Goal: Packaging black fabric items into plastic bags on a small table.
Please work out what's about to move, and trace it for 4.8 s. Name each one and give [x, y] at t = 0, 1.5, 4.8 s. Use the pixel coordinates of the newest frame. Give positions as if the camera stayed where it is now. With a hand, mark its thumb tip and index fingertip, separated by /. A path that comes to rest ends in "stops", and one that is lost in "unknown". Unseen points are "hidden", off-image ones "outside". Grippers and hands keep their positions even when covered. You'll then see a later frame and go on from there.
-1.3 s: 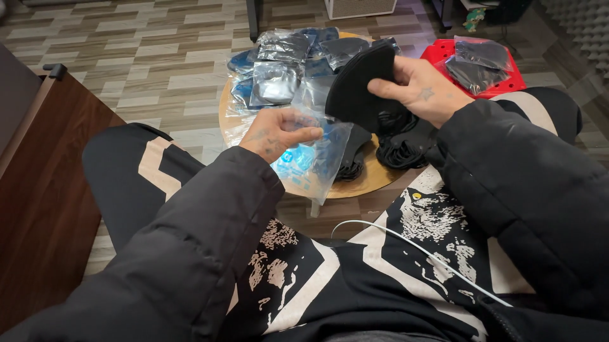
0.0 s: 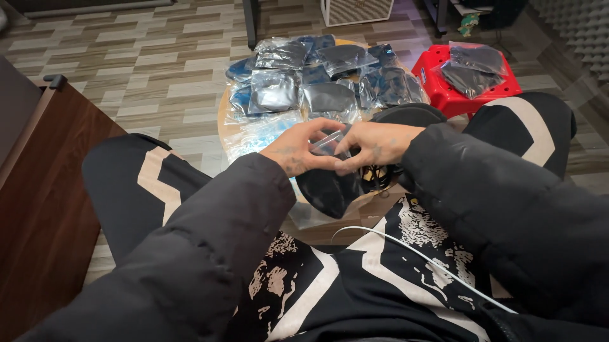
black fabric mask: [329, 190] [305, 108] hidden
clear plastic bag: [325, 182] [301, 97] hidden
left hand: [342, 167]/[342, 126] [286, 105]/[288, 107] [306, 137]/[311, 138]
right hand: [338, 170]/[338, 169] [352, 140]/[351, 140] unknown

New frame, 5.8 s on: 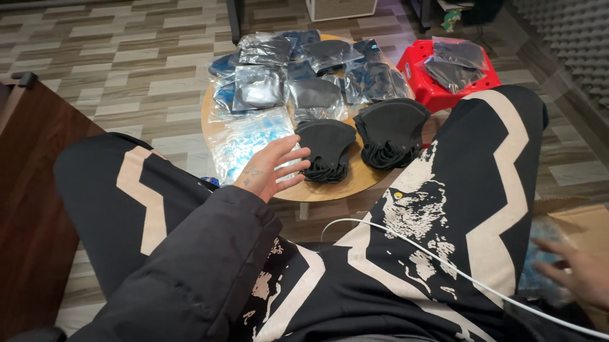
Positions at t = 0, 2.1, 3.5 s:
stack of blue-printed plastic bags: [542, 261] [542, 261] [534, 251]
left hand: [296, 136]/[295, 136] [300, 155]/[301, 156] [298, 169]/[299, 170]

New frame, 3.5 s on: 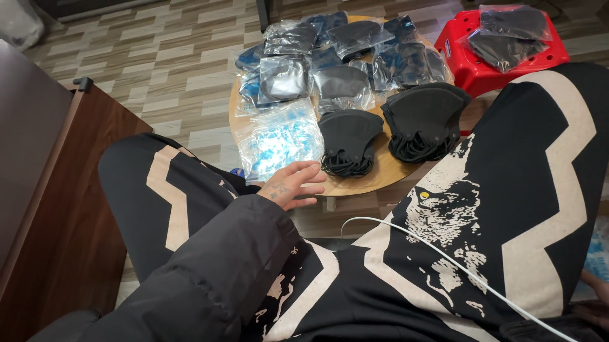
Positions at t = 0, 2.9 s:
stack of blue-printed plastic bags: [598, 261] [401, 42]
left hand: [317, 164]/[321, 164] [317, 78]/[331, 71]
right hand: [571, 264]/[573, 282] [379, 30]/[395, 31]

